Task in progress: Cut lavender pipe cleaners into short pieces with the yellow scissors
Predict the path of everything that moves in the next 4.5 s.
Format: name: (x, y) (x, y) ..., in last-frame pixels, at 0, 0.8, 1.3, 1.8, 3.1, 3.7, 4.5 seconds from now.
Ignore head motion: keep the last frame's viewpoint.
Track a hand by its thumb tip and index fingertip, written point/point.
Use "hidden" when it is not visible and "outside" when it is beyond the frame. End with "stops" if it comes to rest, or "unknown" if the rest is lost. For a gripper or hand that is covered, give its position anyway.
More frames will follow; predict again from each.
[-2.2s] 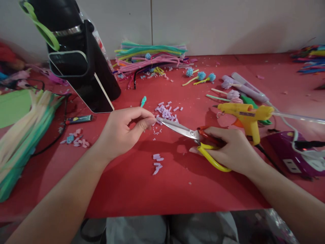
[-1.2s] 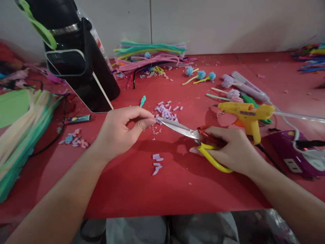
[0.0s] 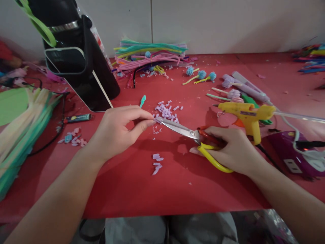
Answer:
right hand: (159, 146)/(173, 140) (159, 145)/(181, 142) (159, 144)/(176, 141) stops

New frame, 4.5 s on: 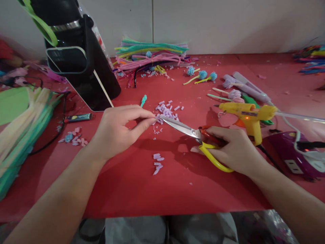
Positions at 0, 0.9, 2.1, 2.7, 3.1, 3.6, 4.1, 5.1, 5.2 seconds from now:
yellow and red handled scissors: (198, 135) (200, 133) (208, 131) (205, 130) (202, 132) (202, 133) (199, 134) stops
short lavender pipe cleaner piece: (158, 119) (158, 153) stops
short lavender pipe cleaner piece: hidden hidden hidden (154, 120) (156, 115) (156, 119) (157, 118) (160, 116) (160, 116)
left hand: (120, 115)/(121, 115) (125, 150)/(121, 153) (121, 118)/(117, 118) (115, 115)/(113, 117) (119, 113)/(117, 111) (121, 115)/(117, 121) (121, 111)/(116, 124) (122, 111)/(121, 121) (123, 111)/(121, 121)
right hand: (160, 146)/(177, 142) (159, 143)/(182, 141) (163, 138)/(184, 134) (162, 139)/(177, 134) (160, 143)/(179, 137) (161, 145)/(176, 138) (159, 145)/(174, 139) (161, 142)/(174, 139) (161, 141)/(176, 140)

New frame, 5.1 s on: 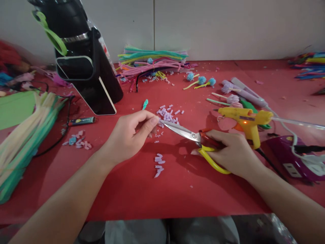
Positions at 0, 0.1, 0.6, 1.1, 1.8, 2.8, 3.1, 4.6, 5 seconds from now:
left hand: (124, 115)/(123, 124) (125, 115)/(123, 124) (123, 113)/(121, 123) (124, 113)/(119, 127) stops

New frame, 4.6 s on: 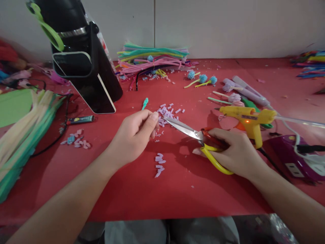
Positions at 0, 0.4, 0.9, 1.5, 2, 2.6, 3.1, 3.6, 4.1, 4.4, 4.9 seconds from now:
left hand: (125, 110)/(120, 128) (126, 111)/(121, 128) (124, 112)/(122, 123) (124, 113)/(123, 122) (124, 114)/(124, 121) (125, 115)/(124, 121) (124, 115)/(125, 120) (124, 116)/(125, 120) (124, 116)/(125, 119) stops

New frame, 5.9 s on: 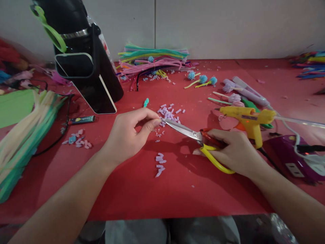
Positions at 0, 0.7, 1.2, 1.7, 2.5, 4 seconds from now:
short lavender pipe cleaner piece: (162, 120) (162, 119) (161, 119) (162, 120) (164, 132) (162, 158)
left hand: (126, 116)/(127, 119) (126, 115)/(127, 118) (125, 114)/(122, 125) (124, 115)/(121, 126) (129, 126)/(125, 136) (122, 115)/(122, 118)

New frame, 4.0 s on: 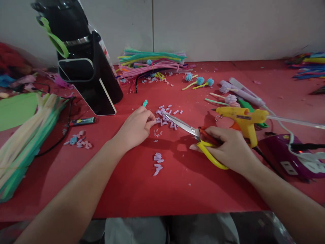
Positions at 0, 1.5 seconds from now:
short lavender pipe cleaner piece: (157, 121) (162, 112)
left hand: (120, 116)/(120, 119) (129, 112)/(126, 114)

